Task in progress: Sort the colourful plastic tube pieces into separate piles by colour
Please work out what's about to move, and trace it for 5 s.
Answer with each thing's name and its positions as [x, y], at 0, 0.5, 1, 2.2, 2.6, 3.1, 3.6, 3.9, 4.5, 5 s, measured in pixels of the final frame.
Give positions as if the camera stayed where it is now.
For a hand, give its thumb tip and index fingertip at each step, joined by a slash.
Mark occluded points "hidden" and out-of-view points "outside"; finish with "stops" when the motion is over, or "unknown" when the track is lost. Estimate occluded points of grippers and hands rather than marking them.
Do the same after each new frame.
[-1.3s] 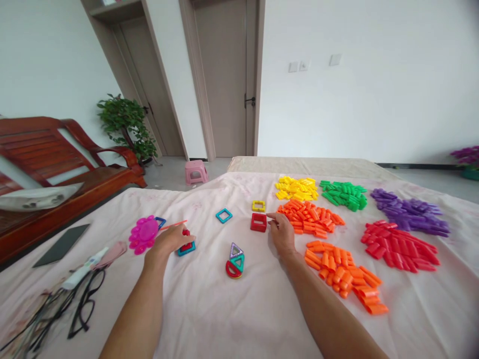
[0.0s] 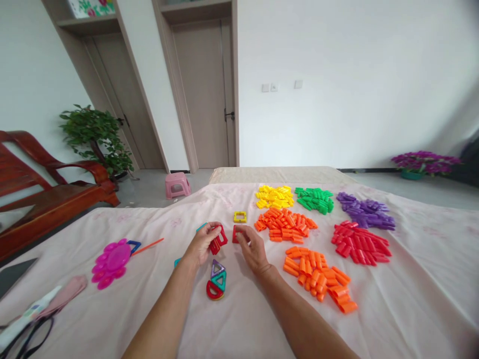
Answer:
teal square magnetic tile: [178, 263] [178, 263] [178, 263] [178, 263] [178, 263] [178, 263] [178, 263] [180, 269] [213, 246] [226, 239]
red square magnetic tile: [215, 243] [224, 249] [226, 241] [224, 244] [225, 244] [240, 232] stops
left hand: [221, 228]/[218, 226] [228, 231]/[225, 229] [225, 229]/[224, 226] [222, 247]/[227, 240] [223, 248]/[226, 243] [230, 232]/[225, 235] [205, 245]/[202, 241] [177, 266]/[182, 260] [215, 242]/[216, 239] [205, 231]/[202, 230]
right hand: [240, 235]/[236, 229] [231, 243]/[226, 233] [232, 248]/[227, 231] [231, 247]/[227, 244] [233, 243]/[229, 240] [251, 232]/[247, 225] [252, 232]/[249, 223] [252, 233]/[245, 225] [225, 247]/[223, 233] [232, 239]/[230, 231]

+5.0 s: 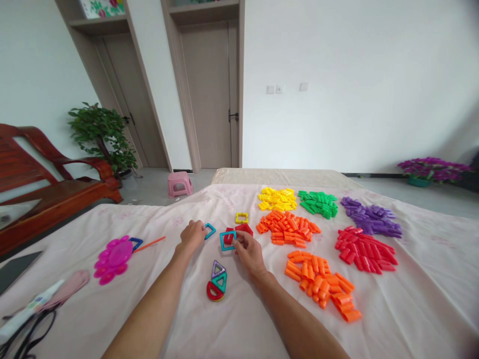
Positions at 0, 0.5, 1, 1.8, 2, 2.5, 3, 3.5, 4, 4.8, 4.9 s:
light blue square magnetic tile: [208, 231] [217, 232] [228, 234] [228, 232] [227, 232] [219, 238] [227, 235] [223, 236] [224, 243] [225, 248] [226, 247]
right hand: [234, 240]/[232, 232] [236, 239]/[234, 233] [235, 239]/[237, 234] [229, 244]/[231, 236] [228, 244]/[231, 236] [228, 244]/[232, 238] [230, 247]/[227, 241] [227, 247]/[225, 238] [222, 256]/[225, 230] [225, 259]/[223, 229] [233, 255]/[226, 231]

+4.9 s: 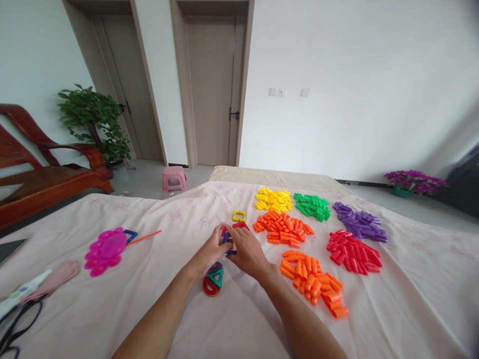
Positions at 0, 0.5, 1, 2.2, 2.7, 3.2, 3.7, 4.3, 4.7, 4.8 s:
light blue square magnetic tile: [228, 243] [248, 251] [250, 256] [250, 256] hidden hidden hidden hidden hidden hidden
dark blue square magnetic tile: [129, 236] [129, 236] hidden [237, 240] [252, 247] [253, 251] stops
left hand: [232, 241]/[228, 223] [204, 227]/[203, 222] [150, 230]/[148, 224] [244, 237]/[234, 225] [246, 250]/[240, 236] [251, 262]/[246, 239] [250, 263]/[254, 242] [247, 262]/[253, 242] [213, 257]/[219, 246] [208, 266]/[213, 255]
right hand: [231, 252]/[226, 227] [251, 267]/[246, 244] [249, 246]/[248, 236] [242, 250]/[234, 226] [252, 261]/[251, 238] [258, 266]/[252, 240] [261, 266]/[257, 242] [261, 260]/[255, 238] [266, 253]/[261, 232] [268, 250]/[262, 235]

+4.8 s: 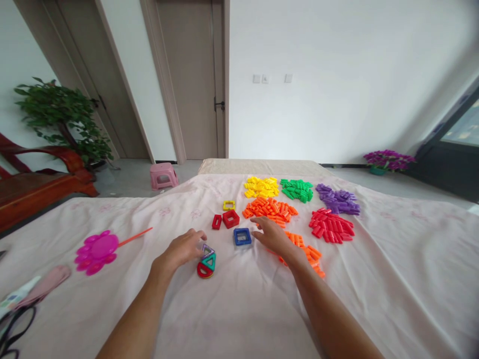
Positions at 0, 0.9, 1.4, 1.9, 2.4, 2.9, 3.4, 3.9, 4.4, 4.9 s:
red rectangular magnetic tile: [217, 221] [217, 221] [217, 221] [217, 221] [220, 220] [222, 216] [225, 212] stops
purple triangle magnetic tile: [207, 251] [207, 251] [207, 251] [207, 251] [207, 251] [207, 251] [207, 251] [211, 244] [217, 236] [215, 236]
teal triangle magnetic tile: [210, 261] [210, 261] [210, 261] [210, 261] [210, 261] [210, 261] [210, 261] [216, 252] [220, 246] hidden
red semicircle magnetic tile: [204, 270] [204, 270] [204, 270] [204, 270] [204, 270] [204, 270] [204, 270] [214, 263] [217, 252] [215, 249]
left hand: [201, 253]/[206, 243] [220, 228]/[220, 218] [226, 206]/[225, 206] [235, 203]/[233, 200] [223, 226]/[221, 209] [236, 226]/[227, 217] [229, 223]/[227, 203] [213, 248]/[210, 239] [220, 238]/[222, 229] [245, 249]/[244, 229]
right hand: [255, 232]/[250, 220] [253, 231]/[247, 222] [257, 227]/[249, 218] [258, 226]/[249, 219] [255, 227]/[246, 219] [254, 228]/[245, 221] [255, 229]/[245, 222] [242, 236]/[244, 219] [239, 248]/[239, 226] [242, 233]/[243, 224]

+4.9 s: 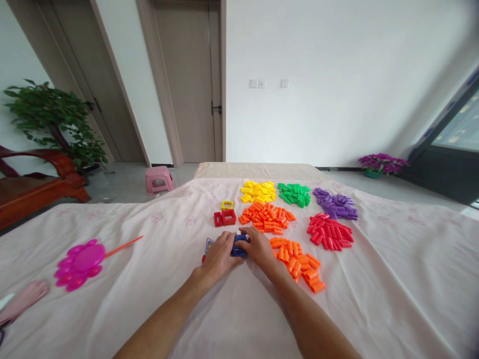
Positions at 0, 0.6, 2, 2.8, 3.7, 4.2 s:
left hand: [241, 258]/[239, 236] [239, 251]/[239, 239] [223, 224]/[220, 216] [214, 226]/[210, 220] [208, 239]/[209, 236] unknown
right hand: [238, 241]/[239, 231] [243, 255]/[236, 234] [249, 247]/[239, 226] [253, 244]/[241, 223] [225, 266]/[211, 258] [228, 264]/[213, 255]

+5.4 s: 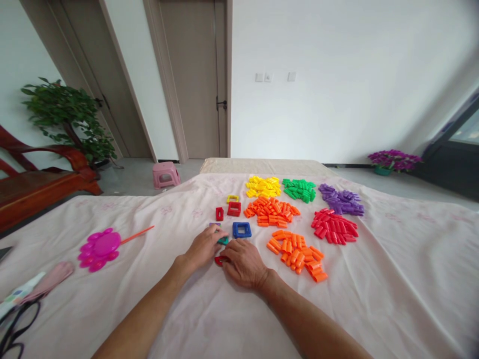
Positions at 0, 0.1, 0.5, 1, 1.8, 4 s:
red semicircle magnetic tile: [222, 260] [220, 262] [227, 252] stops
thin orange stick: [137, 234] [137, 234] [137, 234] [137, 234] [146, 227] [211, 245]
pink flower-shaped paint palette: [100, 248] [100, 248] [100, 248] [100, 248] [100, 248] [187, 192]
left hand: [219, 245]/[229, 239] [221, 244]/[229, 239] [225, 233]/[223, 232] [231, 253]/[230, 249] [147, 229]/[149, 230] [184, 194]/[180, 186]
right hand: [226, 264]/[222, 260] [223, 268]/[221, 263] [229, 250]/[229, 251] [234, 250]/[230, 248] [232, 250]/[228, 253] [236, 247]/[231, 250]

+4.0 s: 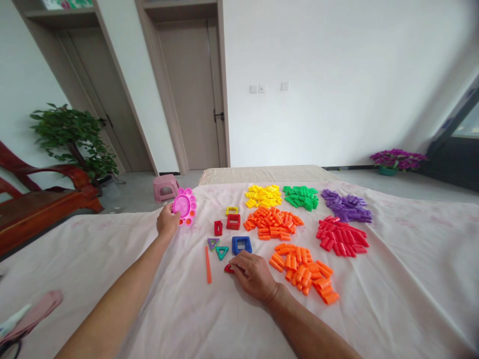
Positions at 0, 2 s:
pink flower-shaped paint palette: [183, 206] [213, 207]
left hand: [181, 209]/[177, 201] [229, 220]/[226, 212]

